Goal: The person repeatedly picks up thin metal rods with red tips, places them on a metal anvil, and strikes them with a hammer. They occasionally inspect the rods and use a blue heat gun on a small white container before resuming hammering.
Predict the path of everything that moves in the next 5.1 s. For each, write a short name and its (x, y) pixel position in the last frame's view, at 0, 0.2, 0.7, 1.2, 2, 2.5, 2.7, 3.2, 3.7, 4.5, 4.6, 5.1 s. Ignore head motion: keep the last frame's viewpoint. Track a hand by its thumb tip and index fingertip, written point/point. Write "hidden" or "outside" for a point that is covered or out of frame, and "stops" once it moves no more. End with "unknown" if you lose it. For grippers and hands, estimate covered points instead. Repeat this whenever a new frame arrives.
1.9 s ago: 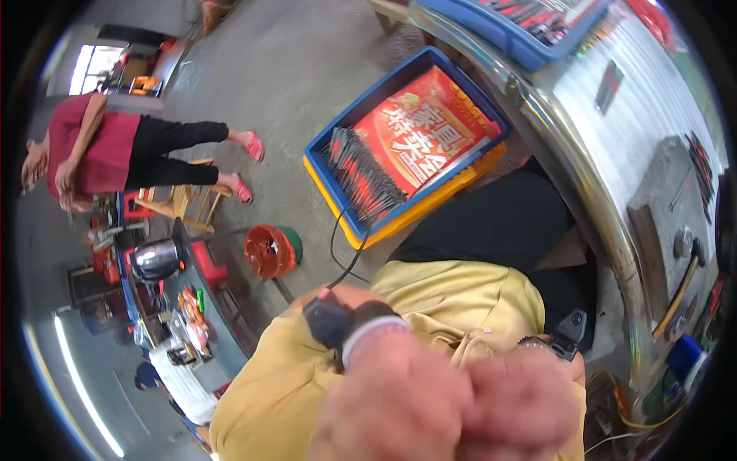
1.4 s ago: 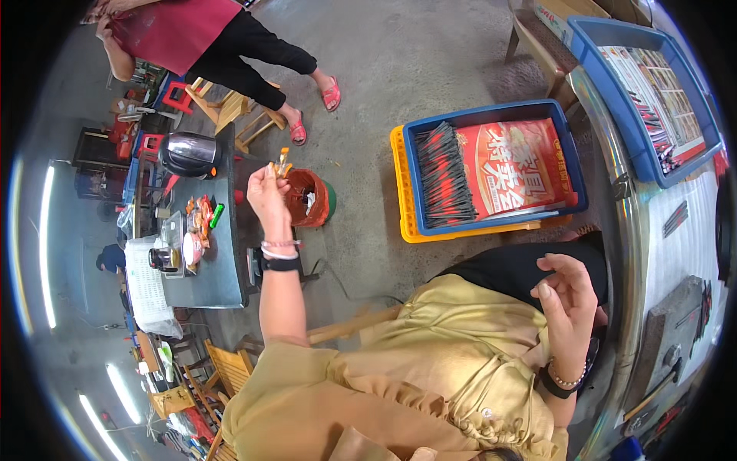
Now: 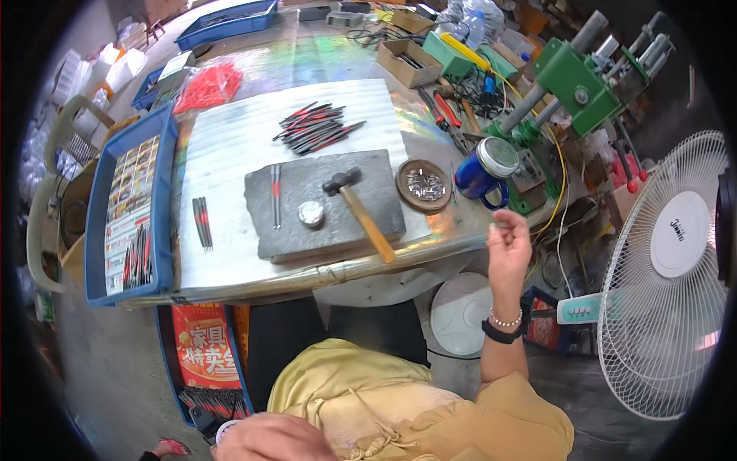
blue lidded mug: (485, 169) (485, 169) (484, 160) (440, 99) (419, 93) stops
wooden-handled ball-peen hammer: (359, 210) (359, 210) (359, 210) (359, 210) (359, 210) (354, 199) (360, 199) (365, 202) (365, 208) (365, 205) (366, 205) (447, 200)
black and red metal tweezers: hidden hidden hidden hidden hidden hidden hidden hidden (291, 123) (273, 117) (269, 103) (222, 173)
left hand: outside outside (486, 411)/(531, 377) (250, 364)/(272, 308) (215, 287)/(209, 251) (209, 266)/(199, 255) (219, 255)/(213, 243) (261, 196)/(257, 185) (289, 119)/(286, 120) (267, 117)/(267, 118) (262, 108)/(264, 109) (202, 170)/(199, 158)
right hand: (490, 226)/(495, 213) (502, 210)/(507, 200) (496, 188)/(491, 195) (459, 121)/(459, 136) (450, 132)/(455, 128) (377, 232)/(371, 204) (381, 227)/(378, 201) (367, 223)/(369, 206) (361, 229)/(363, 210) (362, 227)/(365, 207) (363, 226)/(366, 209) (427, 217)/(429, 207)

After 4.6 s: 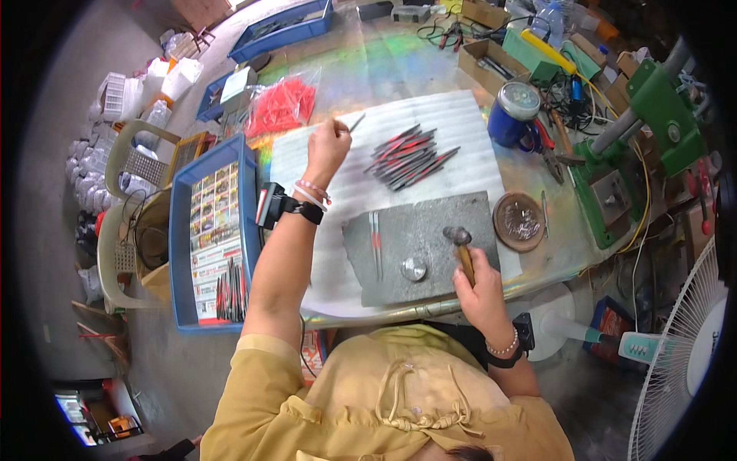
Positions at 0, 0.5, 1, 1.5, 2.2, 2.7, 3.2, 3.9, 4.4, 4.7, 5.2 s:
wooden-handled ball-peen hammer: (464, 256) (540, 252) (523, 190) (520, 195) (501, 252) (427, 295) (419, 292) (424, 284) (466, 261) stops
black and red metal tweezers: (351, 127) (320, 242) (315, 287) (355, 271) (332, 276) (357, 281) (362, 285) (358, 288) (373, 266) (380, 258) (381, 263)
left hand: (344, 133)/(346, 133) (298, 240)/(293, 229) (312, 285)/(297, 265) (351, 265)/(349, 253) (354, 284)/(356, 273) (369, 297)/(377, 287) (368, 301)/(380, 290) (376, 300)/(383, 297) (398, 278)/(400, 272) (405, 268)/(405, 265) (405, 269)/(407, 267)
right hand: (459, 271)/(462, 252) (519, 261)/(522, 250) (521, 204)/(527, 204) (521, 211)/(528, 210) (482, 268)/(484, 258) (414, 320)/(408, 309) (403, 321)/(400, 307) (409, 310)/(407, 302) (452, 273)/(454, 265) stops

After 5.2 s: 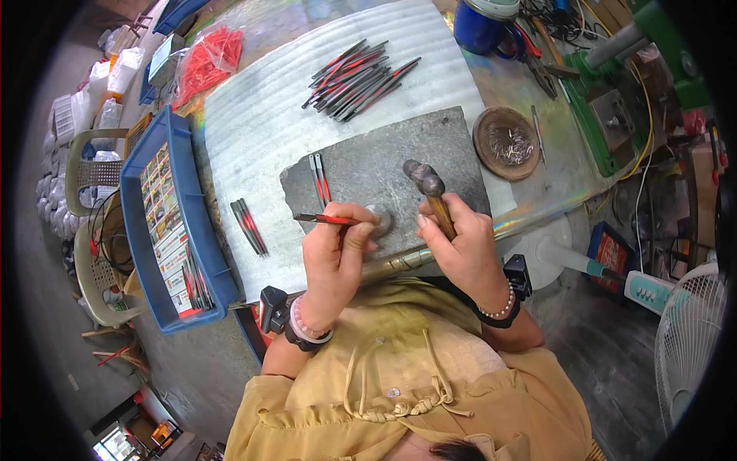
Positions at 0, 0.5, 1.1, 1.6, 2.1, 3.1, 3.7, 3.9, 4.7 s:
wooden-handled ball-peen hammer: (438, 205) (437, 206) (402, 241) (470, 265) (459, 276) (436, 243) (394, 231) (422, 220) (454, 179)
black and red metal tweezers: (334, 219) (342, 224) (368, 229) (390, 233) (393, 232) (296, 229) (299, 242) (314, 239) (322, 227)
left hand: (365, 221)/(368, 219) (367, 224)/(370, 218) (389, 246)/(389, 226) (385, 231)/(387, 225) (383, 232)/(387, 225) (316, 235)/(336, 233) (333, 252)/(349, 246) (334, 243)/(354, 244) (338, 239)/(349, 242)
right hand: (424, 220)/(429, 208) (424, 220)/(429, 209) (377, 266)/(382, 235) (464, 308)/(457, 247) (457, 305)/(447, 258) (413, 278)/(408, 254) (376, 268)/(382, 276) (400, 256)/(404, 262) (433, 202)/(431, 199)

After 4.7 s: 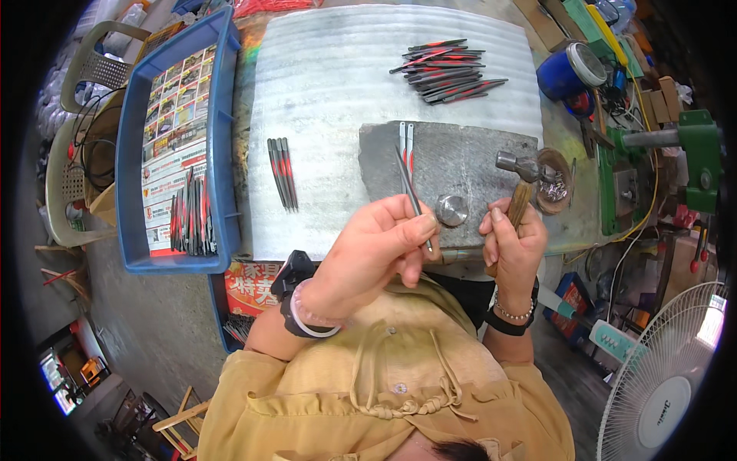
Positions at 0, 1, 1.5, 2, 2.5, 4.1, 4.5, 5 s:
wooden-handled ball-peen hammer: (521, 197) (493, 207) (487, 203) (564, 204) (555, 162) (584, 180) (577, 204) (545, 214)
black and red metal tweezers: (413, 199) (397, 165) stops
black and red metal tweezers: hidden hidden (389, 68) (432, 151) (445, 189) (368, 193) (406, 231) (360, 175)
left hand: (428, 218)/(429, 223) (368, 87)/(370, 72) (373, 72)/(368, 68) (381, 167)/(378, 154) (434, 167)/(440, 159) (359, 153)/(366, 136) (409, 233)/(409, 214) (367, 178)/(369, 173)
right hand: (497, 210)/(494, 207) (475, 223)/(474, 218) (475, 220)/(473, 211) (545, 211)/(544, 204) (546, 181)/(557, 175) (567, 187)/(567, 182) (557, 205)/(558, 206) (518, 230)/(520, 216)

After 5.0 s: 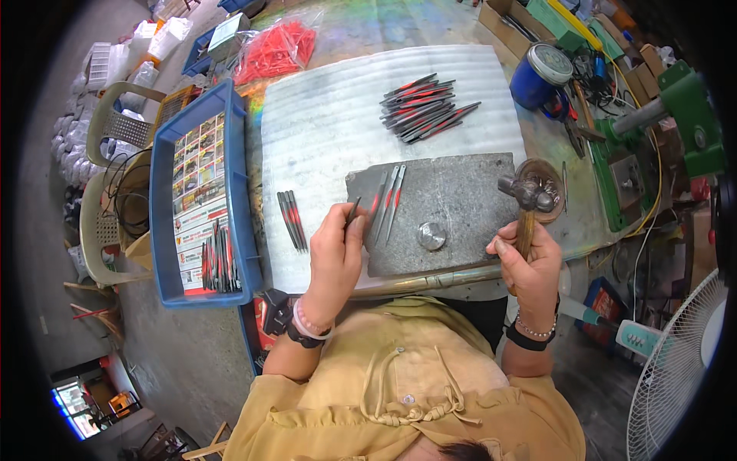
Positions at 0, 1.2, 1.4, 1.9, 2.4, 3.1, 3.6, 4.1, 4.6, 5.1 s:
wooden-handled ball-peen hammer: (526, 224) (474, 255) (465, 259) (471, 256) (472, 258) (482, 229) (480, 228) (479, 229) (473, 249) (510, 289)
black and red metal tweezers: (351, 216) (400, 268) (372, 262) (396, 249) (397, 251) (395, 221) (405, 231) (418, 249) (432, 250) (446, 250)
left hand: (357, 217)/(359, 213) (401, 271)/(405, 258) (399, 277)/(403, 266) (392, 252)/(410, 247) (394, 251)/(408, 250) (417, 230)/(420, 228) (423, 235)/(426, 235) (424, 244)/(435, 237) (426, 256)/(441, 245) (432, 251)/(442, 244)
right hand: (501, 243)/(503, 231) (451, 275)/(454, 268) (442, 281)/(446, 282) (437, 275)/(443, 276) (434, 269)/(444, 260) (470, 240)/(469, 233) (465, 243)/(468, 235) (466, 243)/(469, 231) (457, 275)/(464, 243) (507, 323)/(512, 277)

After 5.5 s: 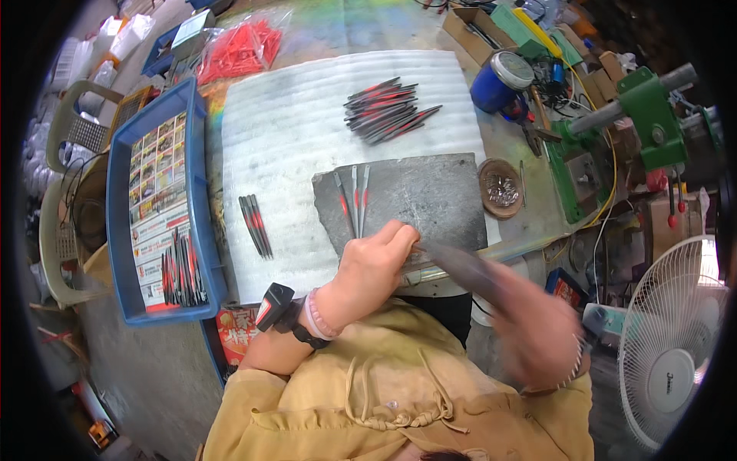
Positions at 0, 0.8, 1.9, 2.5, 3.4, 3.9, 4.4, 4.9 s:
wooden-handled ball-peen hammer: (478, 280) (459, 220) (448, 224) stops
black and red metal tweezers: (398, 242) (343, 224) (372, 258) (383, 268) (382, 271) (388, 281) (370, 307) (372, 308)
thin metal pick tool: (523, 181) hidden (524, 176) (545, 207) (488, 243) (406, 286) (370, 265) (372, 261)
left hand: (398, 253)/(414, 244) (357, 233)/(374, 246) (380, 272)/(382, 250) (384, 275)/(395, 259) (375, 288)/(374, 278) (380, 298)/(378, 291) (373, 283)/(377, 286) (367, 277)/(378, 285)
right hand: (509, 354)/(509, 322) (466, 245)/(470, 211) (515, 169)/(524, 174) (545, 187)/(546, 181) (382, 278)/(382, 265) (380, 285)/(387, 282) (371, 253)/(386, 263) (375, 252)/(388, 262)

